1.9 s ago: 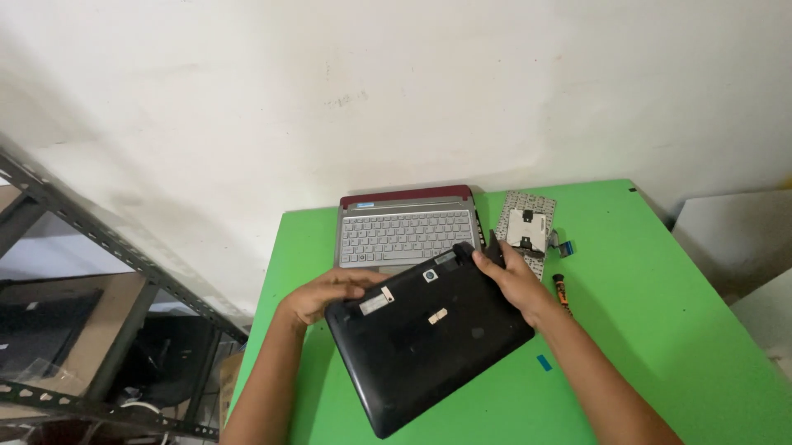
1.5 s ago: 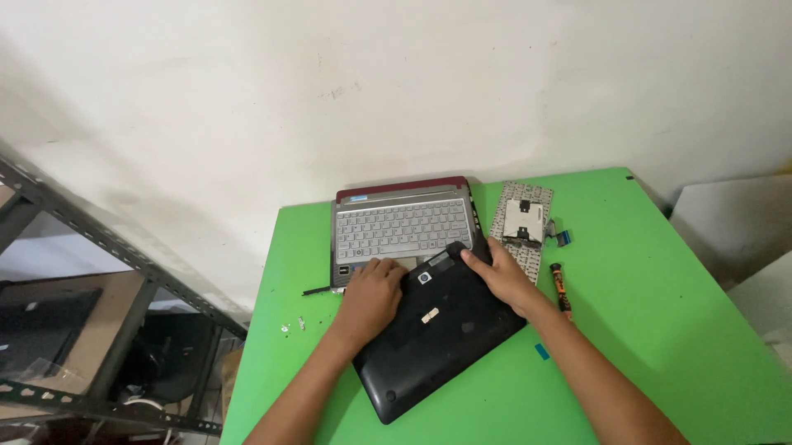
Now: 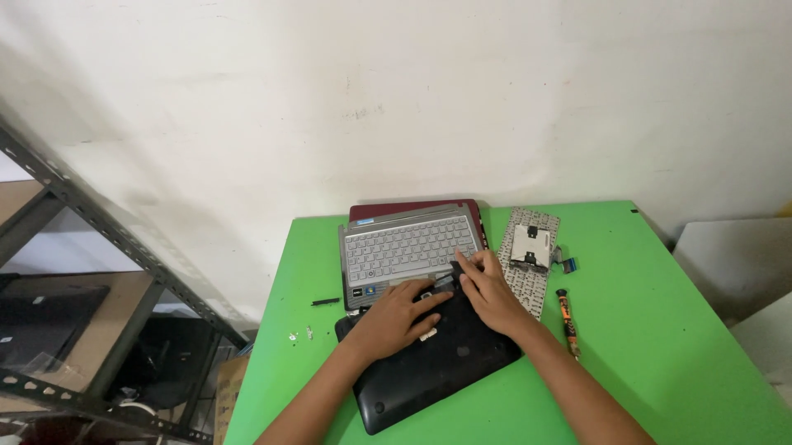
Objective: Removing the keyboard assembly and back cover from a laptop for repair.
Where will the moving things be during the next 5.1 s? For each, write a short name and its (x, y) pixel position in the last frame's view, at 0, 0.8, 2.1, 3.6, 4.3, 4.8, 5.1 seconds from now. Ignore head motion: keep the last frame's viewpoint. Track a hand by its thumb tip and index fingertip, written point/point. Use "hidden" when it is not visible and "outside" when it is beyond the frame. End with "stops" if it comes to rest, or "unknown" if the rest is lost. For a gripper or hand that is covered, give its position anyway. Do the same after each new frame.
black laptop: (429, 356) (429, 358) (428, 355) (427, 362) (416, 367) stops
small black pad: (465, 269) (481, 288) (492, 296) (484, 289) (492, 292) (494, 322) (490, 315)
left hand: (438, 316)/(449, 295) (440, 321)/(451, 303) (442, 320)/(450, 299) (439, 334)/(458, 317) (423, 334)/(444, 326) (446, 332)/(445, 308) (446, 331)/(446, 308)
right hand: (463, 275)/(455, 252) (471, 286)/(471, 288) (477, 299)/(492, 303) (480, 291)/(469, 278) (483, 298)/(479, 287) (481, 330)/(474, 324) (476, 324)/(471, 317)

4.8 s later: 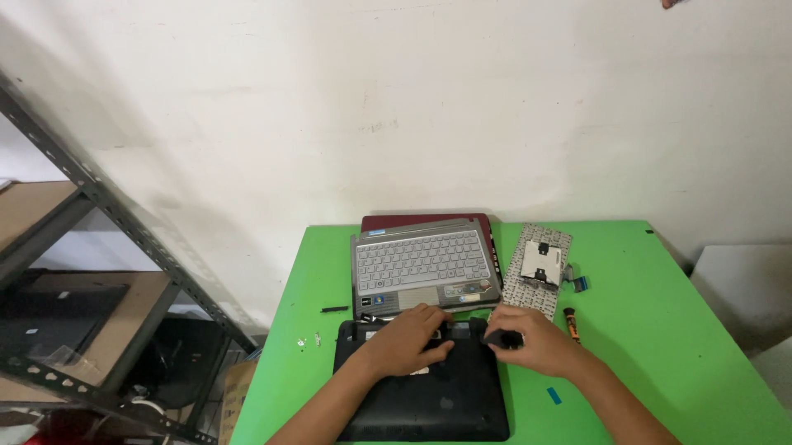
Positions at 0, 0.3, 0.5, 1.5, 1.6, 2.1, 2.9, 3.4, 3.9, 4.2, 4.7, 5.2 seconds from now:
small black pad: (502, 339) (499, 331) (506, 312) (500, 315) (504, 323) (497, 318) (498, 330) (507, 335) (512, 365) (509, 386) (518, 391) (501, 361)
right hand: (489, 346)/(482, 340) (485, 339)/(480, 332) (489, 317)/(484, 297) (485, 317)/(481, 311) (488, 326)/(485, 321) (482, 320)/(478, 310) (481, 334)/(480, 328) (488, 347)/(487, 341) (498, 390)/(495, 379) (495, 407)/(495, 399) (507, 416)/(507, 408) (483, 384)/(481, 376)

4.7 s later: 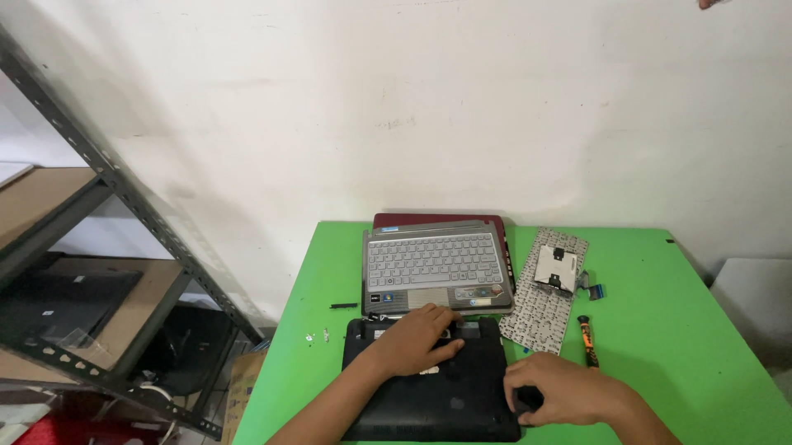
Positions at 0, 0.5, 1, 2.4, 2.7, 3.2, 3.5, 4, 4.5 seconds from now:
small black pad: (527, 399) (510, 368) (494, 382) (507, 314) (506, 317) (503, 320) (501, 321) (486, 336) (483, 347)
right hand: (515, 425)/(515, 416) (491, 390)/(489, 382) (473, 395)/(472, 388) (486, 312)/(495, 304) (489, 316)/(489, 307) (487, 323)/(487, 313) (491, 321)/(485, 304) (474, 339)/(463, 325) (469, 344)/(457, 332)

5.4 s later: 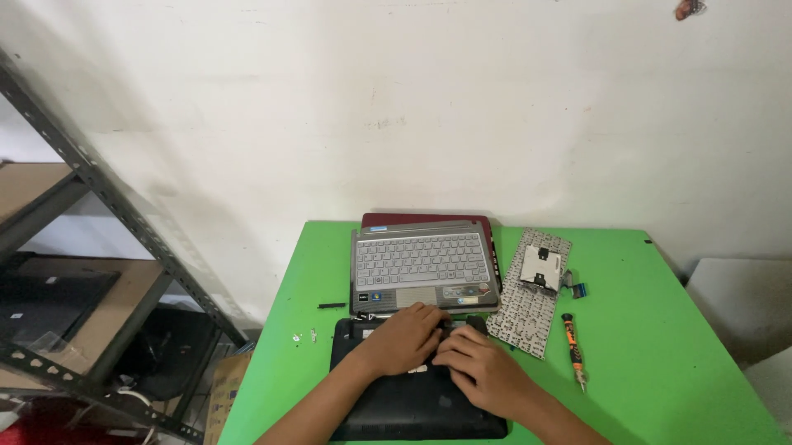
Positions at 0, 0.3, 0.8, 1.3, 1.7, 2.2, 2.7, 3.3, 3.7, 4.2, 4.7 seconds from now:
small black pad: (462, 376) (473, 352) (460, 396) (480, 407) (485, 369) (483, 399) (500, 402) (472, 339) (458, 338) (459, 381) (459, 351)
left hand: (444, 332)/(450, 320) (445, 334)/(451, 322) (444, 334)/(450, 321) (444, 332)/(450, 319) (448, 335)/(452, 319) (452, 339)/(448, 319) (453, 338)/(449, 317) (442, 322)/(433, 327) stops
right hand: (446, 367)/(432, 360) (459, 350)/(446, 343) (442, 390)/(435, 393) (461, 418)/(455, 423) (471, 378)/(465, 371) (463, 415)/(466, 410) (479, 420)/(476, 413) (458, 342)/(452, 330) (449, 336)/(446, 331) (446, 371)/(444, 369) (449, 348)/(445, 345)

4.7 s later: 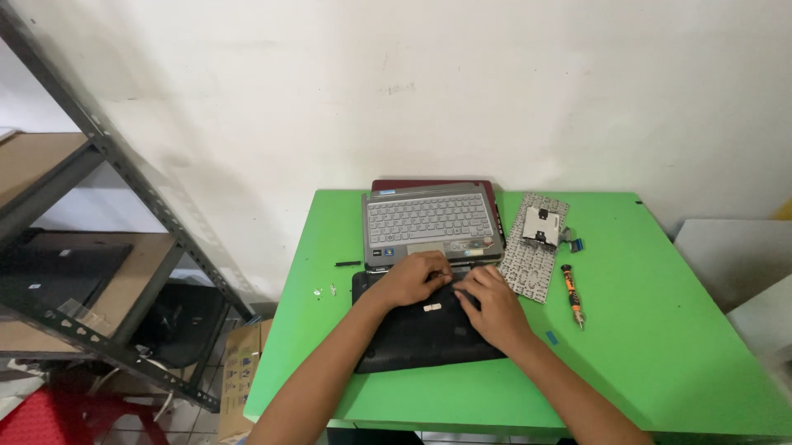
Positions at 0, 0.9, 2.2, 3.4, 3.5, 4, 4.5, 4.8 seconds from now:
small black pad: (469, 299) (482, 327) (461, 304) (465, 336) (465, 315) (465, 341) (466, 322) (453, 291)
left hand: (450, 282)/(446, 281) (450, 282)/(448, 281) (447, 276)/(445, 279) (443, 274)/(454, 278) (444, 276)/(454, 279) (441, 275)/(454, 280) (443, 275)/(454, 280) (439, 267)/(447, 273)
right hand: (460, 297)/(456, 294) (468, 324)/(456, 311) (448, 300)/(444, 291) (445, 331)/(437, 325) (447, 314)/(440, 307) (447, 333)/(440, 327) (449, 318)/(442, 311) (442, 287)/(439, 286)

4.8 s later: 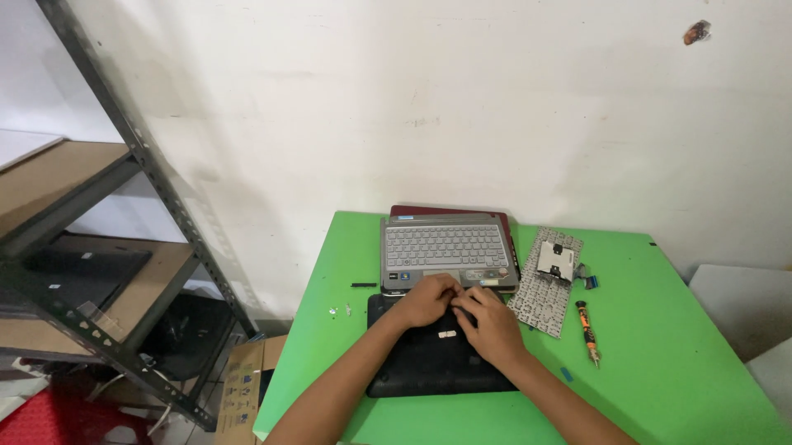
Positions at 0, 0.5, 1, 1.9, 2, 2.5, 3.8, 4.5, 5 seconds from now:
black laptop: (442, 344) (442, 344) (442, 344) (442, 344) (442, 344) (442, 344) (442, 344) (456, 341) (478, 341)
small black pad: (467, 316) (469, 362) (470, 357) (467, 368) (475, 390) (460, 315) (458, 348) (488, 338) (472, 365)
left hand: (453, 291)/(461, 298) (447, 294)/(464, 299) (449, 288)/(464, 297) (449, 287)/(464, 296) (447, 286)/(464, 297) (451, 286)/(462, 296) (451, 286)/(465, 293) (458, 318)/(451, 308) (472, 312)/(466, 312)
right hand: (457, 312)/(453, 310) (449, 356)/(444, 353) (450, 349)/(443, 346) (446, 362)/(439, 358) (452, 384)/(441, 381) (448, 311)/(443, 302) (442, 342)/(435, 336) (471, 332)/(467, 322) (454, 358)/(446, 353)

